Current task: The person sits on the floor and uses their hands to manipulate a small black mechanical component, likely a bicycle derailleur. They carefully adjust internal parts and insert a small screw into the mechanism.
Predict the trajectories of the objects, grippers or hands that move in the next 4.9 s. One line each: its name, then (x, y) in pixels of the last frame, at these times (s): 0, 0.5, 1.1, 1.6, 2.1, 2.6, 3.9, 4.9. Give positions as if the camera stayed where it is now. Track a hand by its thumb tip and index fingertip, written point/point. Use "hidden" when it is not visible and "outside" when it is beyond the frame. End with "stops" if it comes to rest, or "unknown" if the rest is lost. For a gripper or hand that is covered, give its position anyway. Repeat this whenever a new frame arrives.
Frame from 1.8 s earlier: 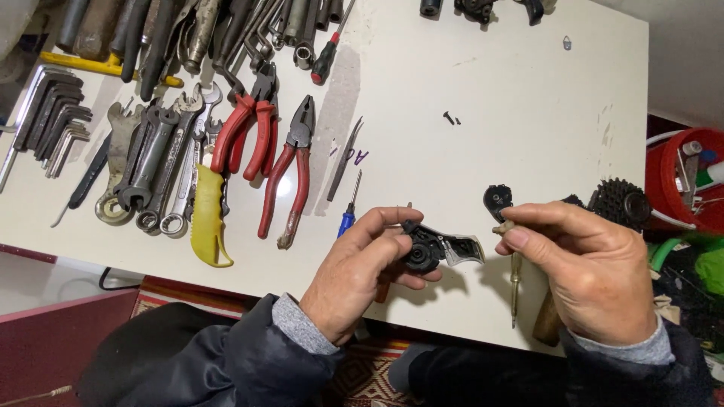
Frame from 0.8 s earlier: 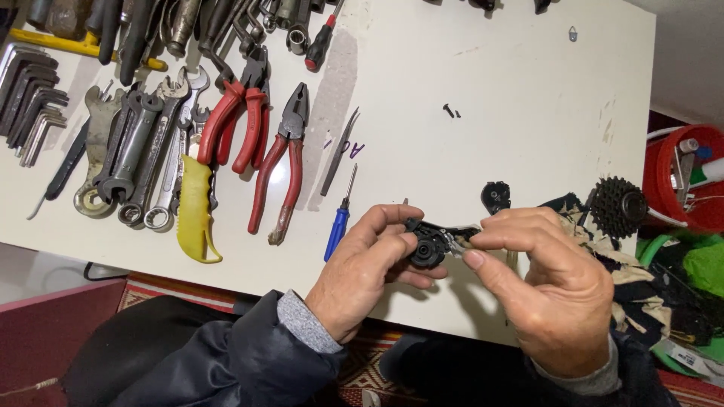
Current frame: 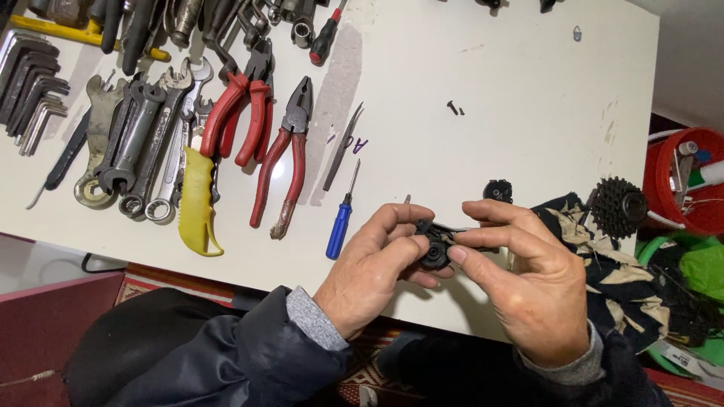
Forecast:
small beige metal part: (448, 240) (449, 241) (510, 218) (509, 213) (516, 213) (492, 222) (442, 242) (443, 246)
right hand: (454, 252)/(458, 239) (456, 256)/(460, 241) (522, 222)/(522, 213) (523, 219)/(517, 203) (527, 221)/(513, 191) (491, 235)/(506, 214) (452, 256)/(457, 241) (446, 260)/(445, 246)

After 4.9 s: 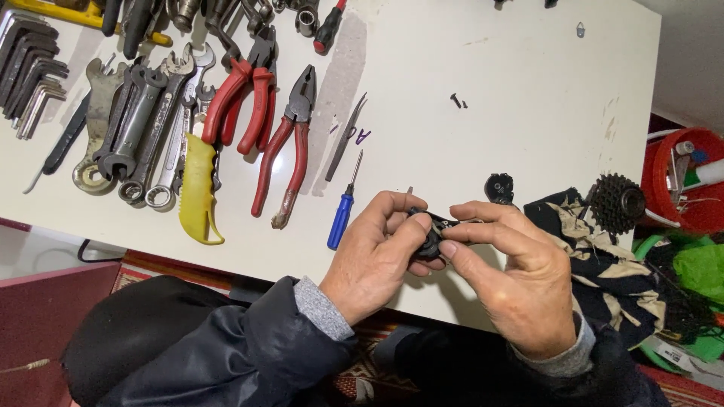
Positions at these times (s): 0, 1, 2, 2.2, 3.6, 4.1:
left hand: (424, 215)/(427, 211) (430, 233)/(428, 212) (430, 235)/(424, 213) (431, 234)/(425, 213) (430, 227)/(419, 214) (430, 226)/(418, 214)

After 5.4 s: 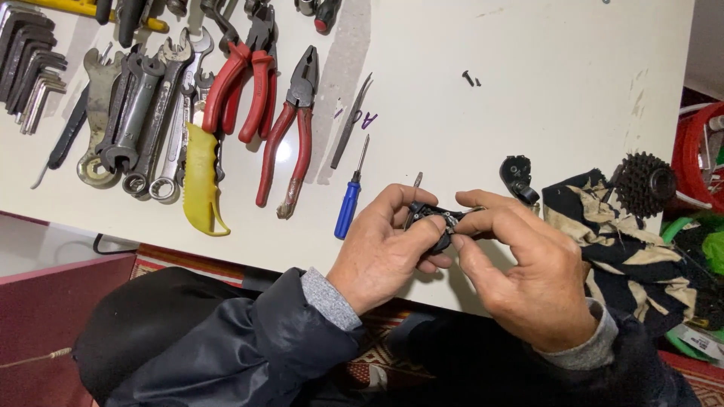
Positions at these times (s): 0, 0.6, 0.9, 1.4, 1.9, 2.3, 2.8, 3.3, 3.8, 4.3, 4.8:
left hand: (441, 217)/(437, 206) (451, 234)/(444, 207) (451, 240)/(444, 204) (436, 227)/(438, 202) (442, 229)/(438, 205) stops

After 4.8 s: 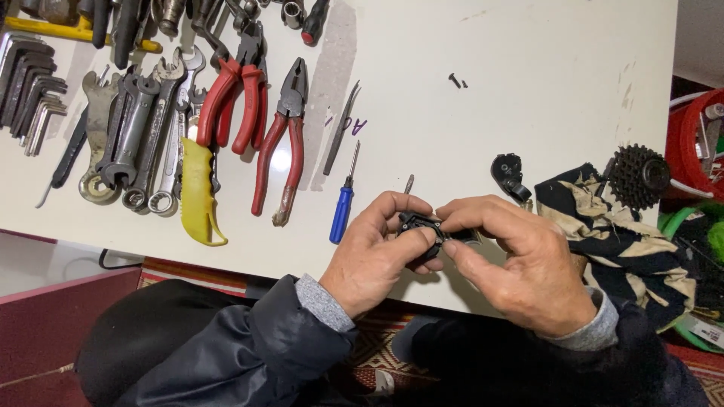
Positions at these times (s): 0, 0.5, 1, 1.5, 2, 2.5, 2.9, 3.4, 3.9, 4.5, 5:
small beige metal part: hidden (434, 228) (438, 226) (434, 223) hidden hidden hidden hidden hidden (441, 221) (498, 187)
left hand: (433, 231)/(432, 215) (438, 237)/(435, 209) (440, 245)/(437, 208) (429, 231)/(434, 207) (432, 230)/(429, 213) (430, 225)/(428, 211) (422, 211)/(430, 208) (423, 212)/(430, 207) (423, 213)/(432, 207) (422, 211)/(430, 206) (426, 227)/(432, 206)
right hand: (449, 245)/(443, 230) (449, 243)/(447, 238) (455, 244)/(452, 239) (454, 239)/(450, 232) (449, 246)/(444, 236) (449, 240)/(445, 234) (453, 238)/(444, 233) (447, 237)/(446, 225) (446, 231)/(445, 226) (458, 226)/(455, 226) (513, 199)/(512, 189)

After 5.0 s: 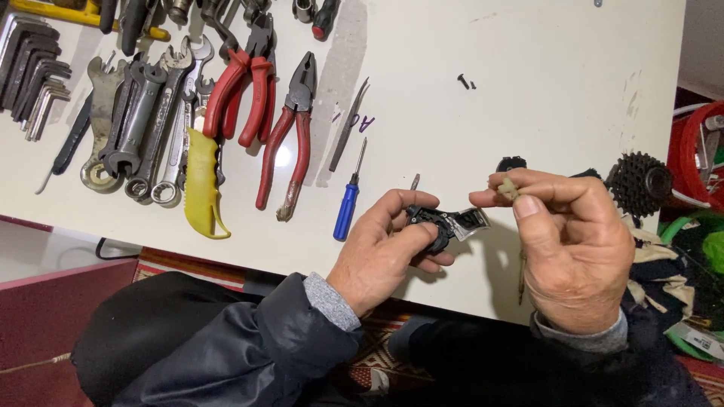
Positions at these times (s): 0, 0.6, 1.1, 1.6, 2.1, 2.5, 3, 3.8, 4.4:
small beige metal part: (508, 189) (511, 194) (476, 205) (450, 219) stops
left hand: (433, 226)/(438, 206) (437, 233)/(442, 208) (437, 228)/(439, 205) (439, 232)/(439, 203) (438, 231)/(438, 201) (442, 235)/(441, 203) (444, 239)/(443, 203) (443, 236)/(446, 207) (434, 219)/(445, 208)
right hand: (523, 201)/(522, 192) (526, 204)/(524, 203) (482, 214)/(488, 191) (462, 220)/(467, 215) (462, 228)/(461, 216) (455, 229)/(455, 221) (457, 227)/(457, 222) (454, 228)/(453, 230) (456, 227)/(456, 232)

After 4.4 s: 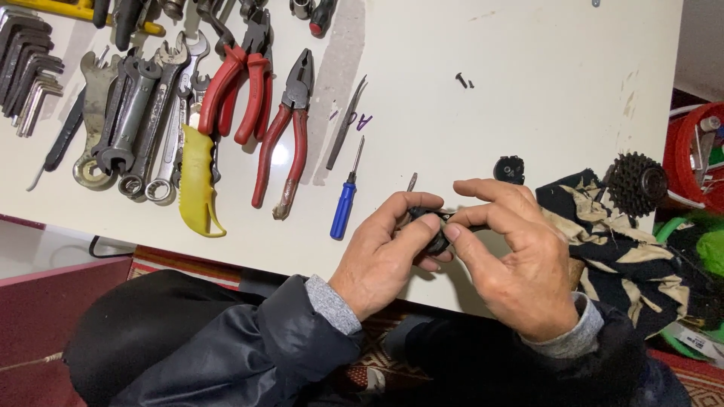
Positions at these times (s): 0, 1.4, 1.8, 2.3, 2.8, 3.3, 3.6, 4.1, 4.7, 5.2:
left hand: (431, 218)/(442, 207) (432, 218)/(431, 209) (426, 217)/(426, 210) (429, 221)/(429, 212) (431, 227)/(429, 214) (434, 237)/(433, 212) stops
right hand: (454, 226)/(453, 230) (451, 238)/(450, 232) (446, 242)/(441, 232) (449, 239)/(448, 227) (443, 242)/(451, 215) (444, 241)/(450, 212) (448, 241)/(455, 219) (447, 236)/(445, 230) (449, 238)/(447, 227) (450, 241)/(444, 234)

